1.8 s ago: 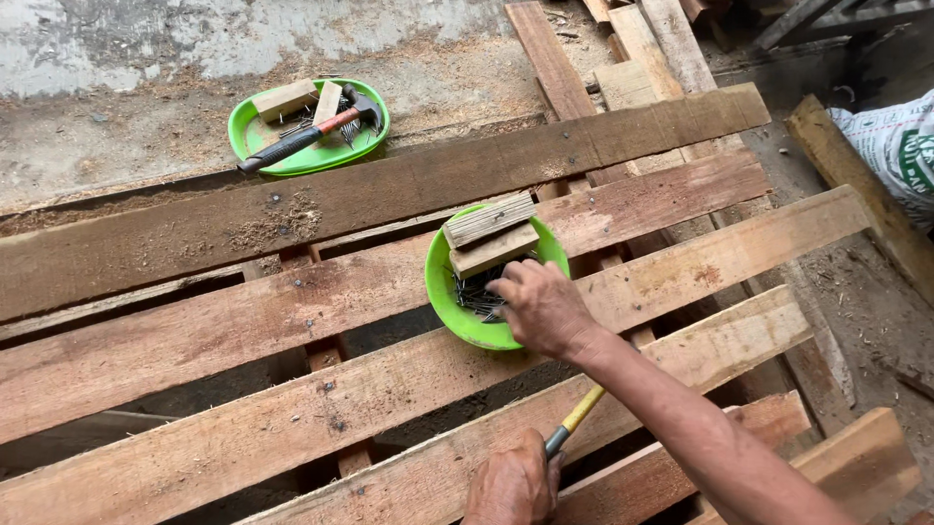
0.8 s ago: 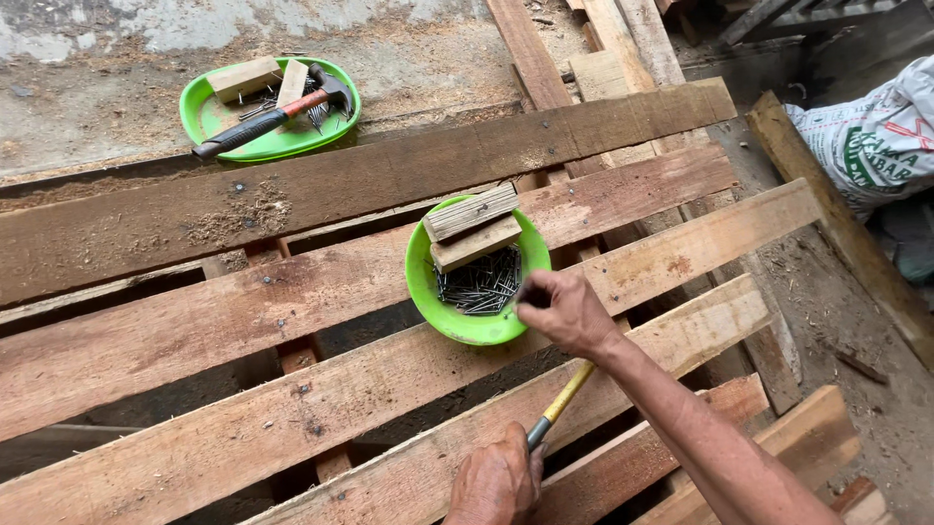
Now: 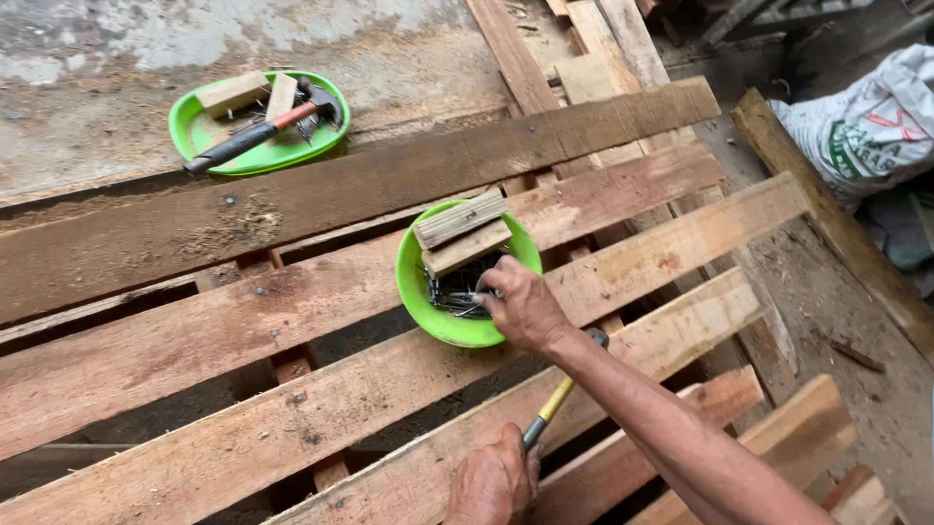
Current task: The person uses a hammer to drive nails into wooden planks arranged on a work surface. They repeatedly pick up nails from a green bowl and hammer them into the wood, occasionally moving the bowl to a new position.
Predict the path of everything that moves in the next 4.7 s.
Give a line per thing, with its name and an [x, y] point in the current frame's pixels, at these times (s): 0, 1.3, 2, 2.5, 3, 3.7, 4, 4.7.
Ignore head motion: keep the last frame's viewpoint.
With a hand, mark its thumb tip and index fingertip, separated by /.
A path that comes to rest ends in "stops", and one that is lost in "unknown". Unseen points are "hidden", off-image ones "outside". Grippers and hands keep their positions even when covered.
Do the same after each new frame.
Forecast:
yellow-handled claw hammer: [559, 395] hidden [623, 392] [640, 394] [618, 393] [620, 389] [621, 405] [630, 444]
few steel nails: [479, 296] [659, 365] [650, 373] [726, 381] [725, 382] [729, 407] [693, 423] [673, 428]
right hand: [478, 299]/[484, 298] [647, 367]/[645, 355] [641, 370]/[640, 361] [720, 371]/[704, 366] [718, 377]/[723, 381] [721, 414]/[722, 404] [690, 422]/[687, 405] [667, 423]/[662, 429]

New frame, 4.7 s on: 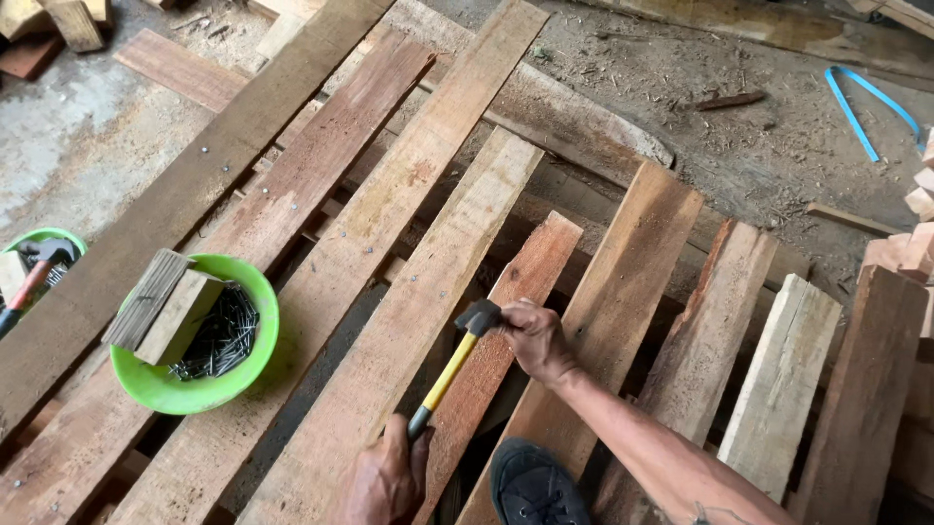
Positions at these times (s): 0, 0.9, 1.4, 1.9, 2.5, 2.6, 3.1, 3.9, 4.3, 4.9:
yellow-handled claw hammer: [450, 372] [439, 381] [453, 369] [466, 367] [348, 423] [344, 424] [335, 419] [362, 415] [405, 405] [471, 377]
few steel nails: hidden hidden hidden hidden hidden hidden [223, 337] [483, 283] [536, 313] [524, 328]
left hand: [431, 434]/[407, 451] [421, 442]/[405, 438] [428, 429]/[409, 437] [444, 432]/[417, 442] [345, 493]/[330, 513] [340, 492]/[328, 512] [335, 487]/[328, 507] [356, 487]/[339, 497] [398, 480]/[379, 488] [456, 447]/[426, 463]
right hand: [493, 323]/[492, 331] [524, 298]/[537, 259] [525, 294]/[538, 260] [526, 297]/[542, 262] [255, 347]/[258, 333] [242, 363]/[240, 343] [230, 335]/[238, 335] [479, 279]/[467, 271] [535, 321]/[526, 310] [518, 329]/[520, 334]

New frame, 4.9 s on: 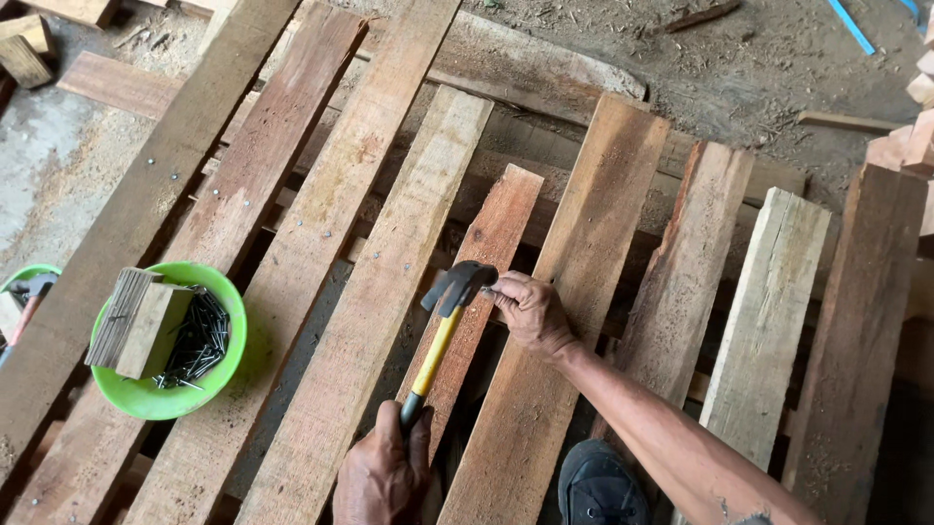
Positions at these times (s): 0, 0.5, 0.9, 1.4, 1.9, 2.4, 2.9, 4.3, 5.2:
yellow-handled claw hammer: [438, 347] [442, 342] [448, 344] [436, 340] [429, 377] [444, 353] [465, 359] [439, 430] [495, 364]
few steel nails: [489, 292] [492, 297] [520, 284] [578, 273] [581, 311] [576, 314] [547, 315] [576, 294] [587, 287]
left hand: [429, 417]/[403, 437] [428, 412]/[404, 434] [431, 411]/[407, 429] [428, 414]/[405, 426] [425, 422]/[405, 428] [425, 411]/[403, 430] [445, 426]/[425, 436] [486, 355]/[469, 355] [466, 426]/[448, 424]
right hand: [483, 293]/[486, 298] [487, 297]/[480, 299] [509, 297]/[502, 274] [579, 276]/[583, 269] [578, 308]/[580, 304] [569, 308]/[569, 309] [540, 321]/[540, 314] [577, 303]/[569, 284] [583, 295]/[574, 279]

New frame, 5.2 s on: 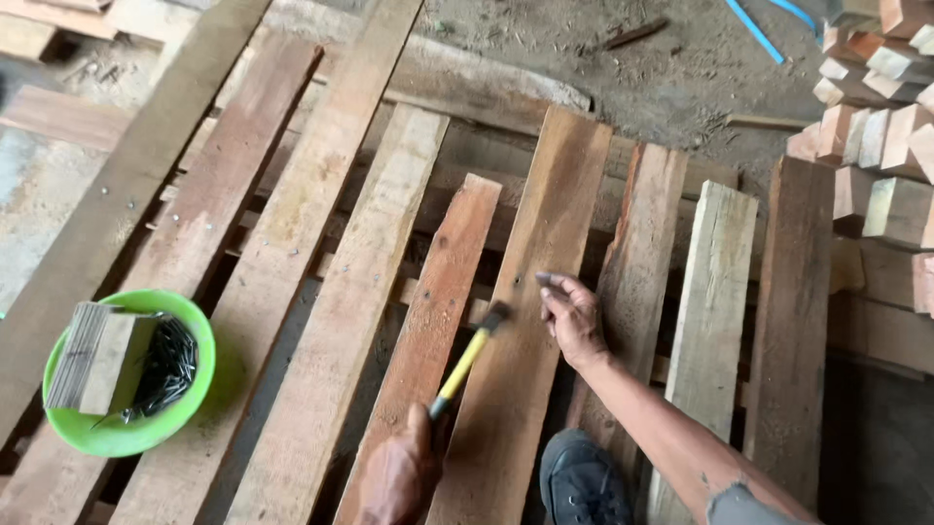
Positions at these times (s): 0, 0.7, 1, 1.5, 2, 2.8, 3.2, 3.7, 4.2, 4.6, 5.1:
yellow-handled claw hammer: [464, 363] [446, 371] [363, 403] [335, 414] [337, 404] [335, 416] [343, 404] [322, 410] [413, 390] [484, 369] [516, 378]
few steel nails: [547, 281] [550, 280] [431, 264] hidden hidden hidden hidden hidden hidden hidden hidden
few steel nails: hidden hidden hidden hidden hidden hidden [283, 337] [556, 282] [567, 324] [557, 328] [581, 340]
left hand: [440, 427]/[422, 426] [429, 435]/[406, 447] [369, 466]/[352, 487] [345, 468]/[336, 482] [349, 463]/[341, 478] [348, 464]/[340, 481] [358, 468]/[352, 480] [337, 475]/[332, 490] [413, 457]/[401, 470] [468, 436]/[444, 441] [487, 434]/[457, 438]
right hand: [543, 290]/[534, 275] [545, 284]/[543, 279] [422, 275]/[421, 272] [186, 395]/[182, 377] [157, 372]/[149, 371] [153, 370]/[182, 377] [272, 340]/[267, 300] [570, 288]/[542, 265] [564, 332]/[557, 324] [553, 334]/[547, 324] [557, 336]/[552, 339]

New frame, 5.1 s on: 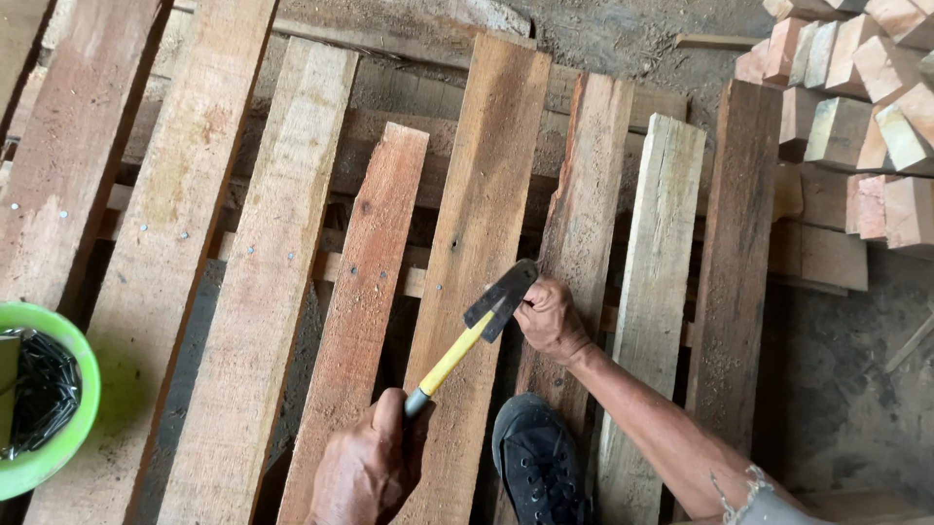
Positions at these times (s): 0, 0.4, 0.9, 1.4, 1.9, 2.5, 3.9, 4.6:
yellow-handled claw hammer: [457, 351] [460, 360] [446, 346] [458, 374] [443, 322] [475, 303] [498, 350] [510, 354]
few steel nails: [524, 302] [539, 265] [592, 267] [613, 262] [596, 233] [767, 257] [554, 309] [552, 381]
left hand: [429, 416]/[399, 423] [428, 417]/[403, 421] [413, 402]/[386, 417] [430, 411]/[405, 417] [410, 385]/[383, 402] [453, 379]/[431, 390] [479, 412]/[453, 417] [484, 406]/[460, 418]
right hand: [498, 300]/[493, 304] [539, 276]/[530, 249] [599, 248]/[587, 238] [617, 246]/[608, 241] [594, 229]/[591, 218] [747, 267]/[748, 256] [554, 313]/[553, 309] [545, 389]/[543, 383]

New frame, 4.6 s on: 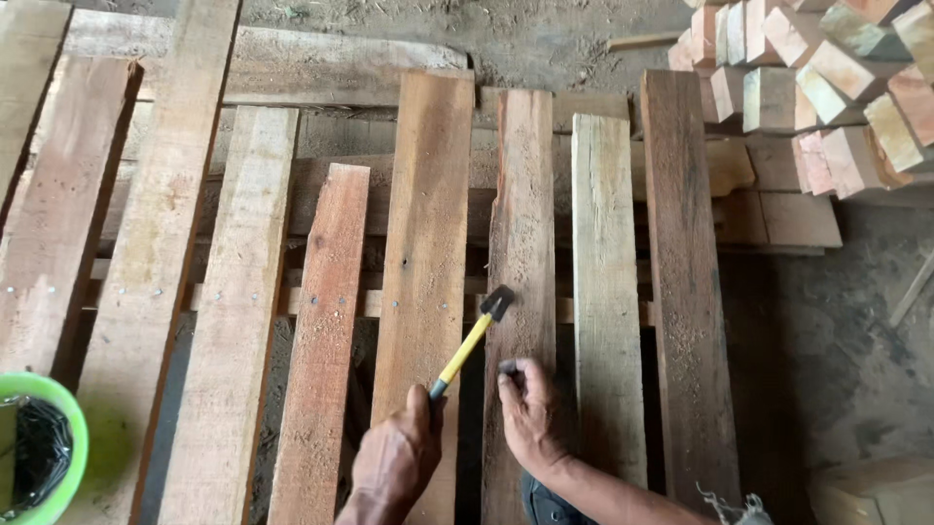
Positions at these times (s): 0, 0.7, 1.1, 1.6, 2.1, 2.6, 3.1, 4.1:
yellow-handled claw hammer: [466, 349] [433, 355] outside [209, 485] [257, 433] [386, 399] [364, 391] [464, 387]
round green bowl of nails: [20, 455] [20, 455] [20, 455] [125, 374] [370, 275] [430, 215] stops
grey striped wooden block: outside outside outside [58, 378] [333, 253] [404, 192] stops
few steel nails: [509, 369] [466, 344] hidden hidden hidden hidden hidden hidden
left hand: [443, 402]/[423, 417] [411, 420]/[390, 434] outside unknown
right hand: [503, 378]/[501, 373] [463, 360]/[459, 346] [105, 485]/[137, 449] [190, 362]/[199, 359] [431, 295]/[432, 297] [491, 232]/[504, 206] [456, 251]/[457, 254] [621, 289]/[625, 285]

